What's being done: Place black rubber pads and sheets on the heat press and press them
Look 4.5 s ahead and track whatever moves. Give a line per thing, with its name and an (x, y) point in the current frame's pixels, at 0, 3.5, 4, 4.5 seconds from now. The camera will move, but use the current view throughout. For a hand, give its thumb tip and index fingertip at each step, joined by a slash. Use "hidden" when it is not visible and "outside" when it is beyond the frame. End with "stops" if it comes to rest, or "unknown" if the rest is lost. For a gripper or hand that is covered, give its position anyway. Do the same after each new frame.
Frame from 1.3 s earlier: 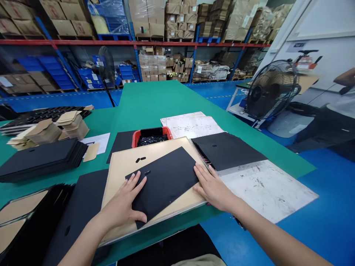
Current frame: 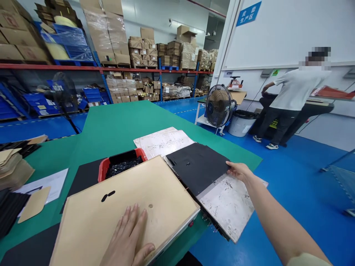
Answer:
black sheet with oval slot: (199, 166) (166, 178) stops
black sheet with oval slot: (30, 250) (30, 250) outside outside
left hand: (148, 240)/(145, 211) (137, 265)/(136, 229) outside outside
right hand: (224, 158)/(229, 161) (215, 161)/(215, 158) unknown

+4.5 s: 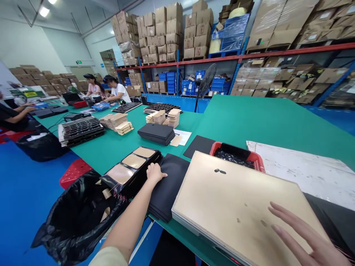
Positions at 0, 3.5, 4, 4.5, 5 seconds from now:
black sheet with oval slot: (168, 183) (236, 209) (234, 209) (240, 217) (247, 237)
right hand: (271, 231)/(263, 209) (245, 203)/(245, 186) (245, 209)/(249, 193) (247, 224)/(249, 191) (315, 239)/(296, 225)

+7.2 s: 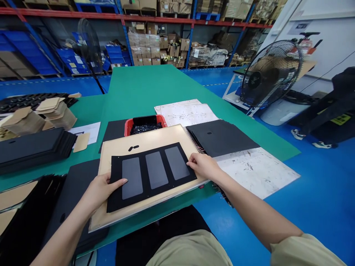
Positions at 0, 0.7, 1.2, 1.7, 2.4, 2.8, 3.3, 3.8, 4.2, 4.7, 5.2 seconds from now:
left hand: (129, 178)/(122, 182) (122, 181)/(117, 177) (119, 184)/(117, 176) (116, 186)/(117, 180) (111, 170)/(114, 167) (112, 169)/(115, 171) (112, 170)/(114, 171) (113, 176)/(119, 171) (109, 176)/(121, 169) (115, 175)/(120, 168) (120, 210)/(117, 166)
right hand: (189, 163)/(192, 166) (190, 162)/(193, 166) (191, 163)/(194, 167) (190, 164)/(195, 169) (184, 162)/(190, 160) (141, 166)/(144, 166) (121, 173)/(119, 169) (119, 183)/(117, 172) (113, 251)/(107, 219) (174, 154)/(177, 142) (195, 193)/(189, 175)

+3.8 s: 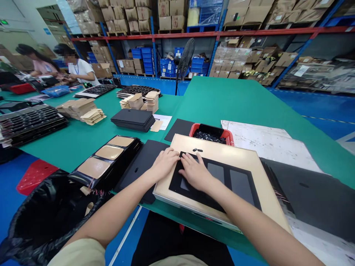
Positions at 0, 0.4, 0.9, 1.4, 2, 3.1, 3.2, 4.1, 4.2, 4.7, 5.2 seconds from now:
black sheet with oval slot: hidden hidden hidden hidden hidden hidden hidden hidden hidden (224, 184) (214, 188)
black sheet with three gray panels: (215, 180) (216, 184) (213, 180) (216, 181) (214, 182) (216, 182) (216, 182) (216, 193) (216, 192) hidden hidden
left hand: (177, 161)/(181, 160) (175, 160)/(183, 160) (180, 162)/(182, 158) (174, 191)/(181, 156) (184, 174)/(184, 158) (175, 155)/(176, 158) (175, 155)/(176, 159) (184, 217)/(202, 201) (176, 213)/(200, 198) (188, 163)/(185, 144) (199, 190)/(191, 164)
right hand: (180, 170)/(180, 160) (166, 218)/(166, 191) (240, 178)/(247, 166) (260, 240)/(255, 212) (244, 180)/(244, 170) (249, 205)/(240, 193) (248, 205)/(240, 192) (244, 214)/(239, 193) (246, 227)/(241, 194) (280, 182)/(275, 179) (236, 186)/(244, 172)

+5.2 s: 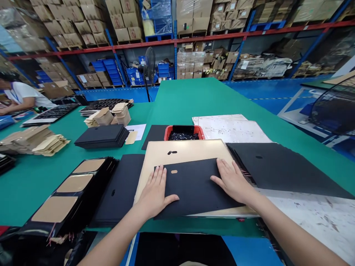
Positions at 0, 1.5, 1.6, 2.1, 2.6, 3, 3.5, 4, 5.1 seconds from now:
black sheet with oval slot: (193, 186) (200, 185) (200, 186) (198, 186) (197, 192) (196, 193) (196, 192) (197, 190) (195, 182)
small black oval rubber pad: (174, 152) (171, 172) (174, 173) (184, 165) (180, 175) (180, 176) (182, 175) (186, 170) (186, 170)
left hand: (178, 195)/(167, 170) (170, 174)/(172, 175) (172, 173)/(175, 178) (168, 177)/(178, 170) (168, 188)/(178, 180) (168, 189)/(179, 180) (167, 186)/(180, 177) (167, 185)/(180, 174) (176, 184)/(174, 167)
right hand: (211, 178)/(216, 162) (179, 173)/(177, 173) (180, 173)/(177, 169) (189, 164)/(190, 167) (182, 172)/(184, 177) (182, 173)/(186, 180) (182, 173)/(186, 180) (192, 165)/(192, 169) (185, 176)/(180, 169)

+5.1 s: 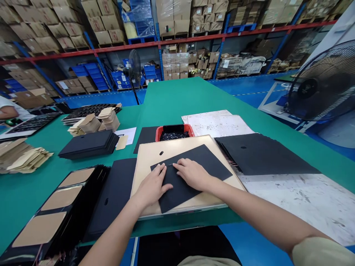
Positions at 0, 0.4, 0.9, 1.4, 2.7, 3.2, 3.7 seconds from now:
black sheet with oval slot: (189, 179) (187, 176) (185, 176) (199, 200) (260, 154) (250, 152) (250, 152)
small black oval rubber pad: (175, 167) (175, 167) (175, 167) (188, 181) (245, 146) (245, 149) (245, 149)
left hand: (170, 183)/(167, 167) (170, 206)/(168, 167) (174, 191)/(172, 170) (178, 219)/(185, 194) (189, 197)/(193, 178) (141, 180)/(141, 168) (118, 187)/(108, 184)
right hand: (178, 173)/(173, 167) (203, 212)/(196, 187) (213, 182)/(213, 164) (257, 201)/(253, 205) (309, 164)/(315, 167) (296, 154)/(299, 155) (215, 171)/(212, 165)

